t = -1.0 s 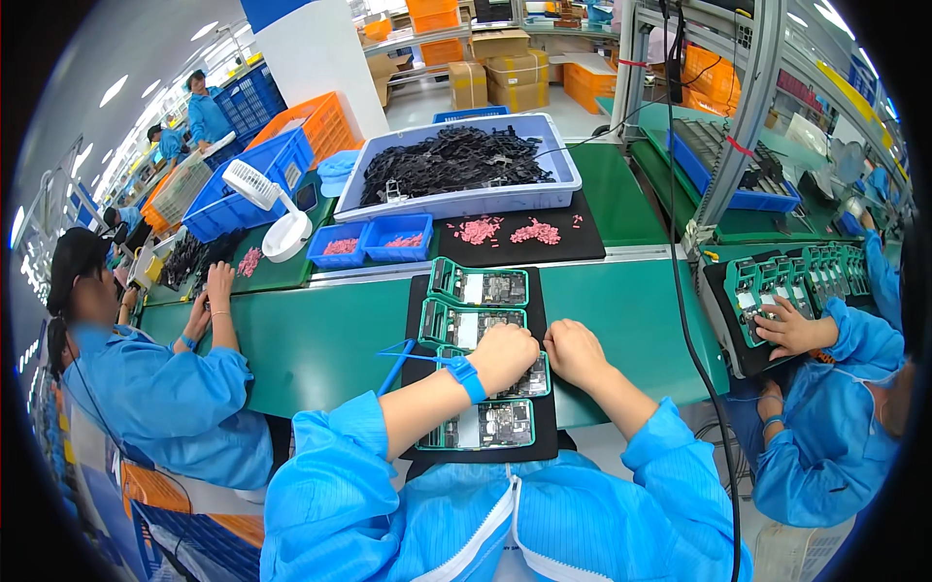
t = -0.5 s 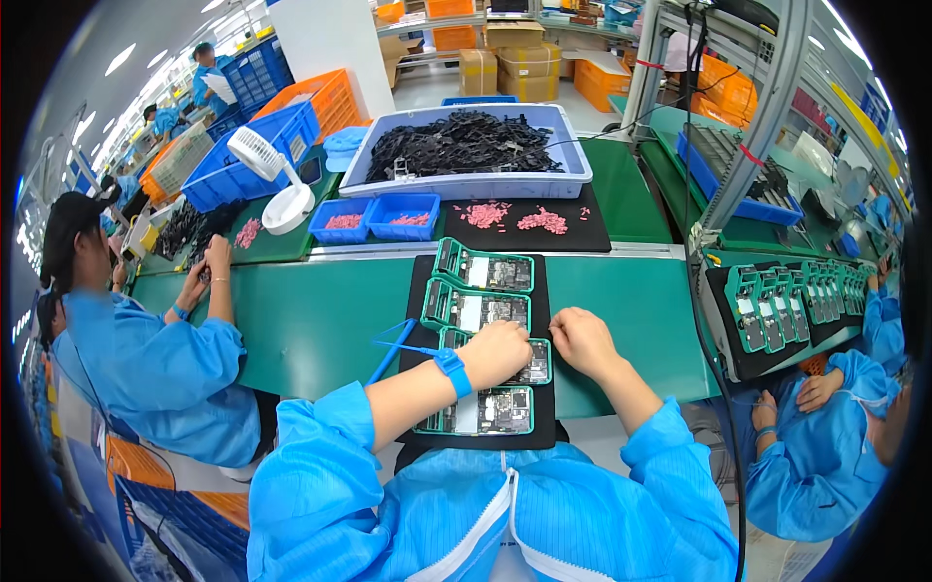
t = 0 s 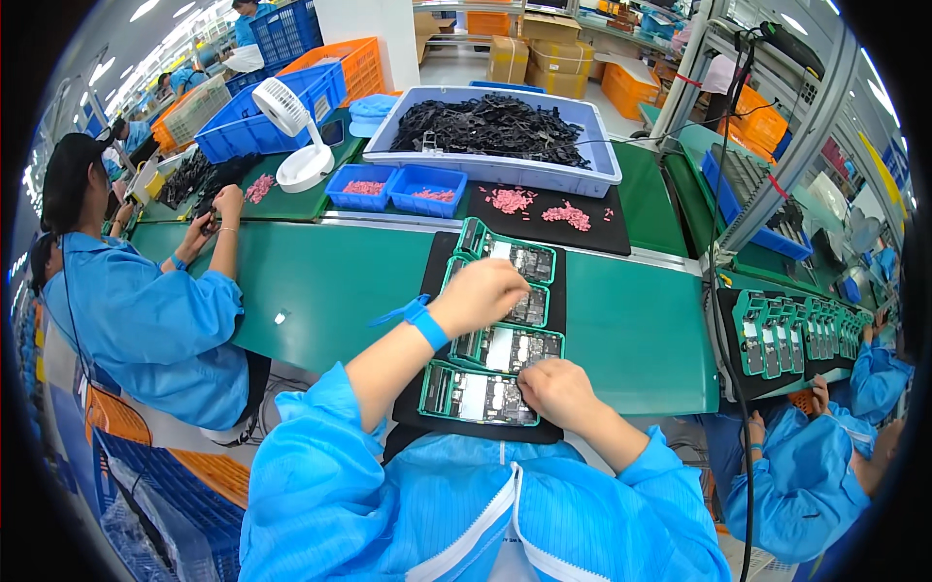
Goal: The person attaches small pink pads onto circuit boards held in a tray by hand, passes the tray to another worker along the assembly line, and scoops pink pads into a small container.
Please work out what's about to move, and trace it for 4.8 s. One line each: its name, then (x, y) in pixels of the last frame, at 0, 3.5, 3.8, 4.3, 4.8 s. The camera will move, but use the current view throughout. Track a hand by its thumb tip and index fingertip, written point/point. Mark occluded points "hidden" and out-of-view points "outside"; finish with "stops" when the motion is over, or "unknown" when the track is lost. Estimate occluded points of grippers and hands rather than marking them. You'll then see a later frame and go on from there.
right hand: (525, 387)/(530, 385) outside (777, 524)/(746, 563) (575, 273)/(577, 267) (570, 268)/(579, 263)

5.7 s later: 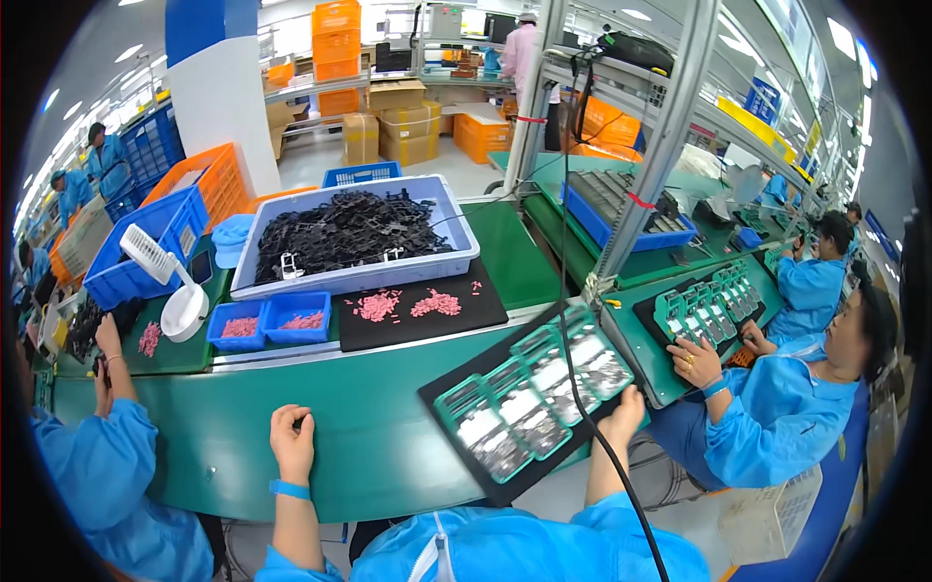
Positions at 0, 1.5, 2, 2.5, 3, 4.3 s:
black tray of circuit boards in green holders: (532, 400) (689, 322) stops
small blue container of pink pads: (297, 317) (387, 360) (363, 366) (358, 365) (362, 373) (431, 339)
left hand: (307, 418)/(304, 412) (373, 390)/(378, 380) (359, 371)/(358, 349) (357, 378)/(360, 359) (387, 406)/(388, 392) (429, 311)/(431, 308)
right hand: (632, 382)/(626, 381) (421, 382)/(424, 340) (392, 392)/(399, 355) (391, 383)/(396, 357) (394, 383)/(398, 364) (458, 337)/(459, 338)

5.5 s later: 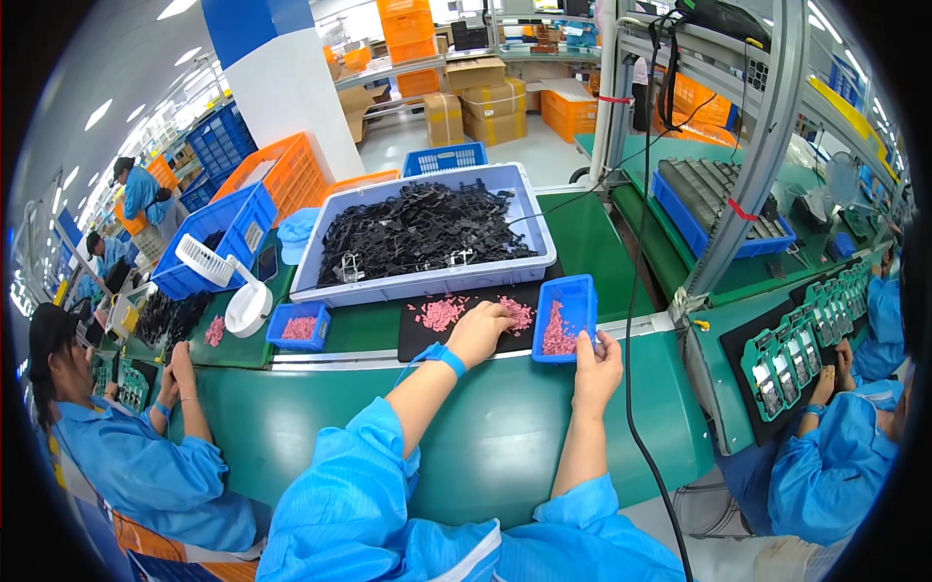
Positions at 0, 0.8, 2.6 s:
small blue container of pink pads: (565, 319) (569, 311) (388, 331)
left hand: (498, 329)/(512, 322) (478, 440)/(478, 435) (331, 339)/(323, 325)
right hand: (582, 334)/(597, 332) (586, 329)/(601, 326) (404, 306)/(415, 315)

